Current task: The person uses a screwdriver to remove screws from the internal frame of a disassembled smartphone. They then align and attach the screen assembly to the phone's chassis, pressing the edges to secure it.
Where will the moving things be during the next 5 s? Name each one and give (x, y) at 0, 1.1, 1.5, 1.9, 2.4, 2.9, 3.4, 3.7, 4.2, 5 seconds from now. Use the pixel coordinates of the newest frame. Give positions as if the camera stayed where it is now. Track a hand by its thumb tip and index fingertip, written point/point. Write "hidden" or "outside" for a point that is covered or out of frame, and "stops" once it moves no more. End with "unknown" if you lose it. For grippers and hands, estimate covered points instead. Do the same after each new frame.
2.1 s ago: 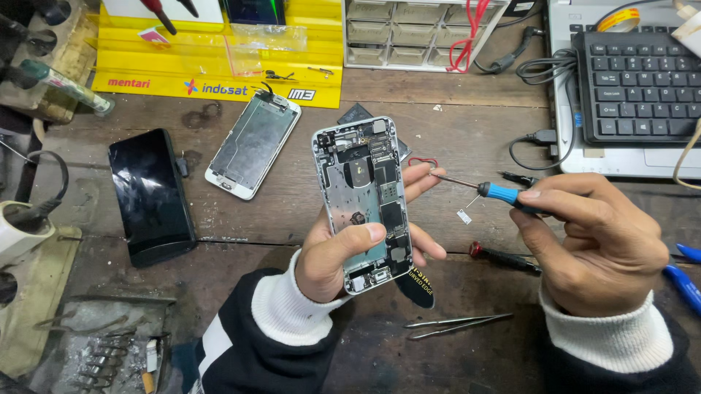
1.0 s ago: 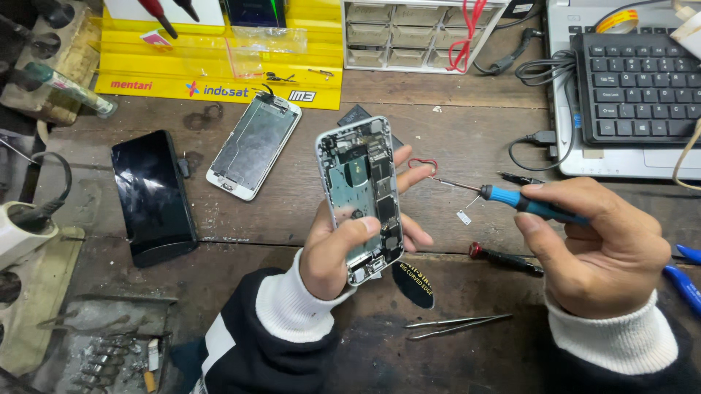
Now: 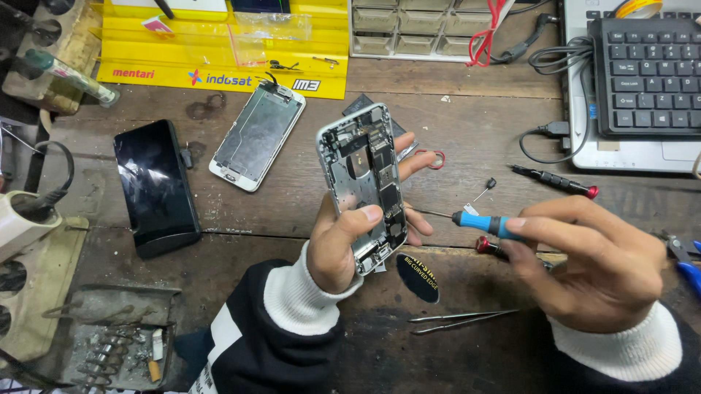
opened smartphone chassis: (363, 187) (319, 157) (375, 189) (404, 208) (417, 219) (405, 201) (414, 205) (415, 204) (406, 197) (371, 170)
blue-handled screwdriver: (476, 221) (476, 218) (525, 254) (466, 316) (460, 311) (471, 276) (458, 275) (453, 277) (460, 293) (487, 199)
small silver metal plate: (470, 209) (486, 216) (493, 219) (444, 256) (430, 262) (430, 232) hidden hidden hidden hidden
left hand: (381, 216)/(405, 141) (300, 145)/(367, 114) (397, 222)/(416, 146) (424, 233)/(447, 186) (430, 249)/(451, 219) (427, 225)/(436, 185) (429, 231)/(445, 195) (432, 235)/(440, 186) (426, 223)/(431, 180) (403, 195)/(409, 155)
right hand: (508, 232)/(520, 218) (498, 215)/(464, 195) (491, 217)/(500, 216) (484, 277)/(447, 262) (459, 276)/(435, 265) (439, 248)/(450, 228) (438, 246)/(442, 235) (437, 250)/(437, 234) (457, 244)/(438, 231) (506, 206)/(503, 191)

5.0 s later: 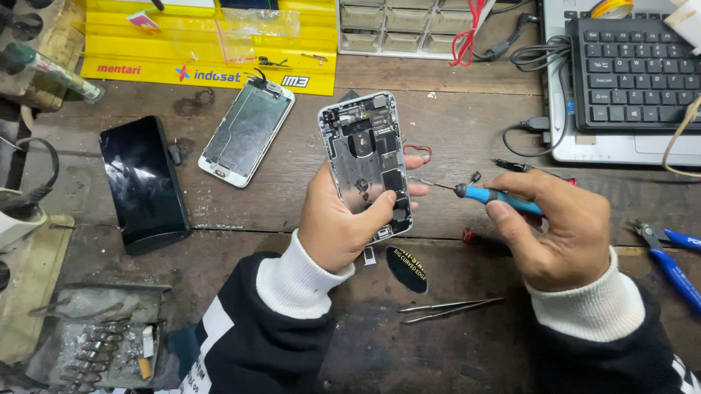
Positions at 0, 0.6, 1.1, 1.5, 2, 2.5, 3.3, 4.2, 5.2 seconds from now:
opened smartphone chassis: (366, 167) (359, 158) (358, 156) (359, 154) (364, 155) (367, 158) (373, 164) stops
blue-handled screwdriver: (479, 195) (461, 199) (452, 197) (450, 198) (449, 196) (449, 200) stops
left hand: (398, 192)/(403, 152) (391, 182)/(391, 145) (386, 181)/(388, 144) (385, 181)/(388, 141) (386, 178)/(393, 148) (386, 183)/(393, 148) (390, 186)/(402, 155) stops
right hand: (497, 201)/(493, 186) (474, 208)/(483, 193) (469, 206)/(478, 212) (465, 207)/(470, 193) (477, 218)/(495, 185) (474, 218)/(480, 202) (472, 216)/(478, 193) (474, 215)/(477, 195) (462, 218)/(469, 198)

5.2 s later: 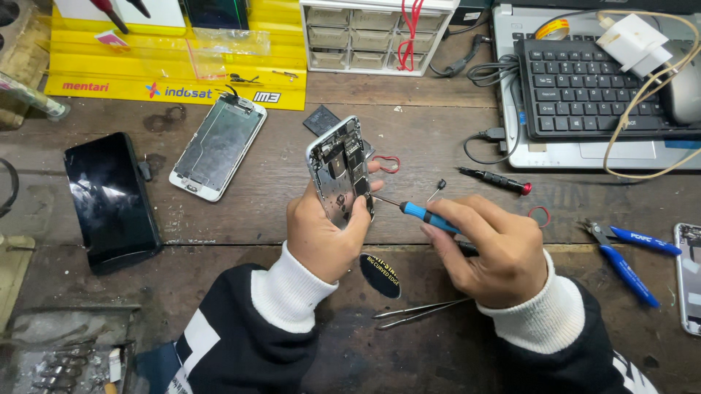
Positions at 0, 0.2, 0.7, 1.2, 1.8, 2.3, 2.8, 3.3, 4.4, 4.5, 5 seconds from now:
opened smartphone chassis: (341, 175) (341, 176) (340, 183) (343, 186) (343, 185) (343, 185) (344, 186) (345, 186) (377, 207) stops
blue-handled screwdriver: (416, 211) (427, 210) (436, 212) (431, 221) (428, 222) (437, 218) (454, 209) (456, 207) (440, 259) (437, 263) (432, 266)
left hand: (362, 198)/(365, 166) (365, 197)/(371, 166) (370, 196)/(367, 162) (368, 205)/(371, 164) (368, 206)/(373, 163) (367, 206)/(374, 165) (383, 214)/(379, 169) (381, 213)/(383, 174) (404, 243)/(397, 191) (406, 239)/(399, 192) (394, 235)/(399, 189)
right hand: (427, 225)/(432, 205) (436, 222)/(441, 204) (448, 219)/(455, 209) (444, 227)/(450, 214) (440, 229)/(444, 218) (448, 225)/(458, 212) (467, 215)/(476, 201) (470, 214)/(479, 200) (411, 245)/(415, 228) (410, 246)/(412, 231) (415, 246)/(407, 236)

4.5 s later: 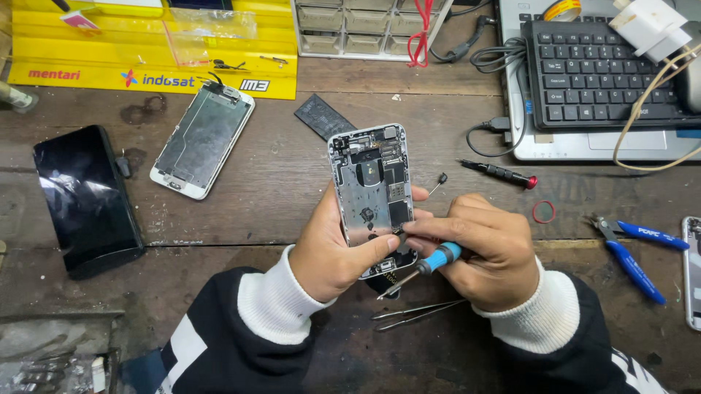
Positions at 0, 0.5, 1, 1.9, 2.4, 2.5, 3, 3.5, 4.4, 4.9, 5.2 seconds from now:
opened smartphone chassis: (372, 200) (372, 200) (359, 190) (324, 168) (325, 171) (324, 173) (309, 171) (330, 176) (334, 177) (320, 178) (323, 178)
blue-handled screwdriver: (436, 260) (431, 263) (486, 200) (454, 192) (443, 190) (442, 196) (418, 227) (397, 255) (389, 255) (478, 193) (473, 190)
left hand: (403, 236)/(395, 185) (391, 231)/(396, 182) (378, 217)/(382, 162) (346, 195)/(340, 142) (340, 198)/(297, 108) (336, 199)/(299, 107) (290, 169)/(318, 128) (317, 179)/(313, 112) (321, 178)/(318, 113) (299, 178)/(355, 149) (296, 174)/(365, 153)
right hand: (408, 242)/(409, 226) (413, 242)/(405, 232) (451, 207)/(454, 202) (442, 201)/(447, 194) (450, 201)/(447, 191) (450, 203)/(443, 197) (436, 239)/(442, 220) (425, 269)/(426, 253) (423, 274)/(413, 259) (502, 202)/(522, 187) (503, 198)/(515, 181)

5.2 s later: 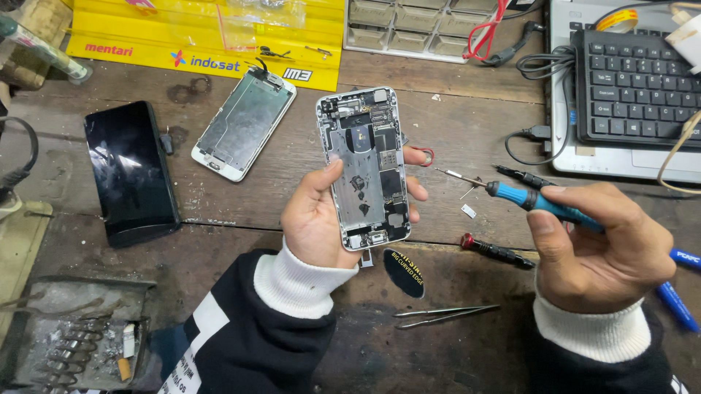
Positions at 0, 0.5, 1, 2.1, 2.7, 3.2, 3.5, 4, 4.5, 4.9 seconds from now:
opened smartphone chassis: (364, 169) (349, 161) (344, 162) (353, 167) (350, 168) (353, 169) (355, 171) (350, 168) (358, 171) (357, 170)
blue-handled screwdriver: (512, 194) (498, 211) (467, 235) (442, 236) (442, 234) stops
left hand: (339, 162)/(407, 147) (334, 166)/(381, 137) (329, 171)/(380, 144) (346, 181)/(382, 147) (344, 187)/(382, 147) (349, 193)/(383, 150) (351, 193)/(384, 150) (345, 190)/(379, 147) (354, 190)/(384, 151) (351, 189)/(384, 149)
right hand: (543, 204)/(557, 189) (522, 219)/(546, 208) (494, 234)/(504, 231) (468, 257)/(484, 234) (467, 252)/(475, 232) (466, 255)/(478, 224) (464, 249)/(473, 238) (462, 249)/(467, 229) stops

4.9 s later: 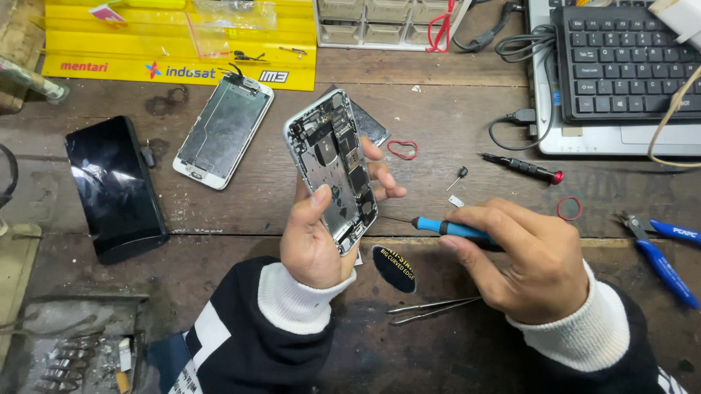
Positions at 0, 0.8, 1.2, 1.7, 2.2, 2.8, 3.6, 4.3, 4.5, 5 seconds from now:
opened smartphone chassis: (331, 171) (313, 168) (364, 188) (386, 203) (372, 197) (378, 205) (351, 183) (335, 172) stops
blue-handled screwdriver: (429, 224) (485, 220) (489, 197) (490, 183) (500, 189) (495, 191) (521, 178) (407, 258) (404, 259) (414, 256)
left hand: (326, 191)/(358, 147) (296, 177)/(350, 150) (363, 205)/(411, 151) (385, 220)/(431, 163) (367, 210)/(421, 152) (355, 209)/(419, 147) (323, 175)/(382, 131) (311, 169)/(375, 147) stops
right hand: (446, 239)/(455, 220) (501, 221)/(523, 206) (505, 202)/(525, 187) (505, 190)/(525, 177) (511, 196)/(534, 180) (509, 200)/(529, 186) (563, 194)/(586, 187) (446, 270)/(450, 258) (443, 271)/(447, 259) (454, 266)/(462, 250)

